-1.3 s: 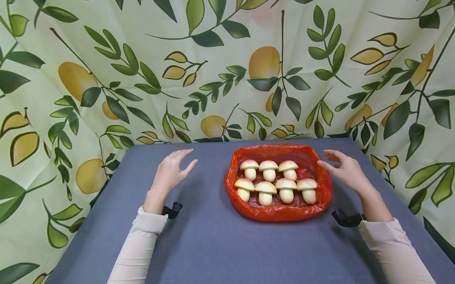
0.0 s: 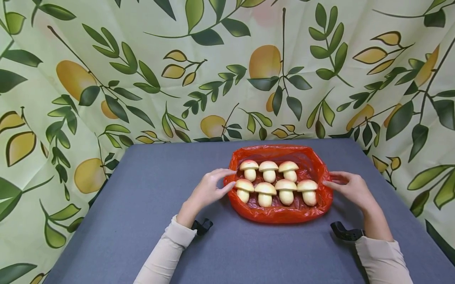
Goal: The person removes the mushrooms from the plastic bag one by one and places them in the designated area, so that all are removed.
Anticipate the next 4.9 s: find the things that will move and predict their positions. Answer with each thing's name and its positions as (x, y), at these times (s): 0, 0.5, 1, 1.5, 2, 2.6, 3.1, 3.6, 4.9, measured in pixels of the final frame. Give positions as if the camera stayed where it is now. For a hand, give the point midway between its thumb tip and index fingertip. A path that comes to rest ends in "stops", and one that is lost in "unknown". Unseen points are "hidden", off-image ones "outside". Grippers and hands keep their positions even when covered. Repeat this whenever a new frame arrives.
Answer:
cream mushroom with reddish cap: (244, 189) (244, 189) (246, 190) (245, 190) (245, 190) (245, 185) (241, 180) (234, 175) (215, 166)
left hand: (238, 180) (252, 186) (256, 185) (251, 187) (251, 187) (252, 181) (246, 176) (237, 170) (216, 160)

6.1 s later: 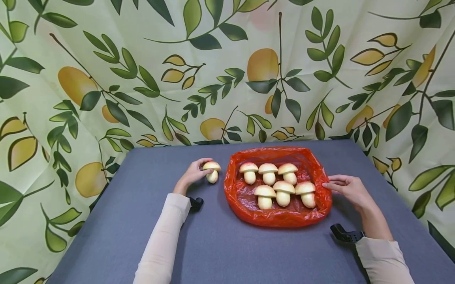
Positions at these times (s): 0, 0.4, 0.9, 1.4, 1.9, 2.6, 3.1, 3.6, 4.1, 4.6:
left hand: (215, 166) (212, 165) (212, 165) (211, 164) (210, 162) (213, 161) (219, 164) (233, 173) (244, 178) (255, 185)

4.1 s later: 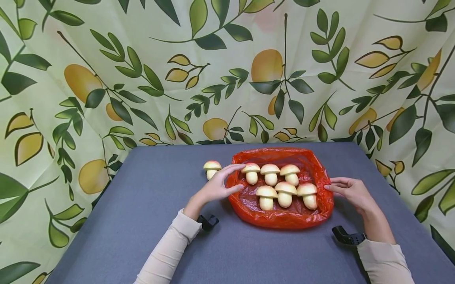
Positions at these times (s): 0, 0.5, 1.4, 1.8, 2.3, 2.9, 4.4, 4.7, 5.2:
cream mushroom with reddish cap: (267, 196) (267, 196) (267, 196) (267, 196) (267, 197) (266, 196) (263, 192) (260, 190) (255, 186)
left hand: (246, 178) (257, 185) (269, 191) (270, 191) (273, 194) (272, 193) (268, 187) (264, 184) (259, 181)

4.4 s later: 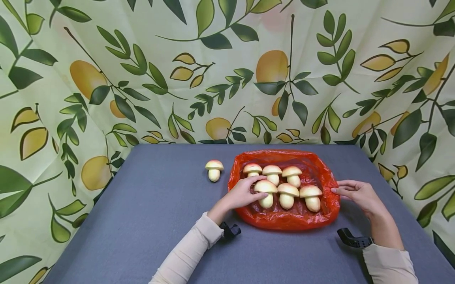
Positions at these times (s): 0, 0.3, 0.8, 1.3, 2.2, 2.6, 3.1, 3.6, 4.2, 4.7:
cream mushroom with reddish cap: (265, 192) (263, 191) (257, 187) (248, 183) (227, 177) (218, 174) (206, 172) (199, 171) (194, 171) (193, 170)
left hand: (270, 187) (267, 185) (262, 182) (251, 177) (229, 172) (219, 170) (207, 167) (199, 166) (194, 166) (195, 165)

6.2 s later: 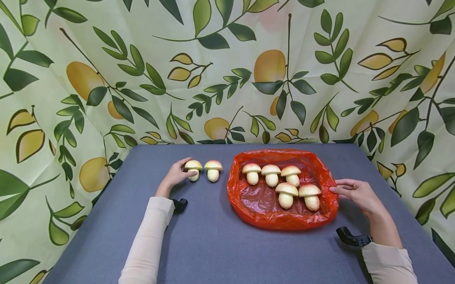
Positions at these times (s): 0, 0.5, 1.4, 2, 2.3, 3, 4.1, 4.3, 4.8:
left hand: (195, 165) (195, 165) (190, 163) (191, 158) (195, 160) (213, 165) (245, 174) (251, 176) (271, 185)

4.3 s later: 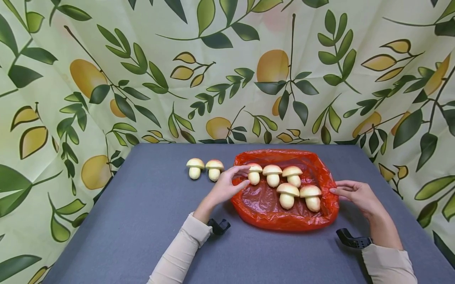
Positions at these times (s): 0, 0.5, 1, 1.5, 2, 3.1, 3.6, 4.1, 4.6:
left hand: (252, 176) (272, 185) (287, 190) (296, 190) (293, 193) (292, 192) (291, 188) (291, 185) (286, 184)

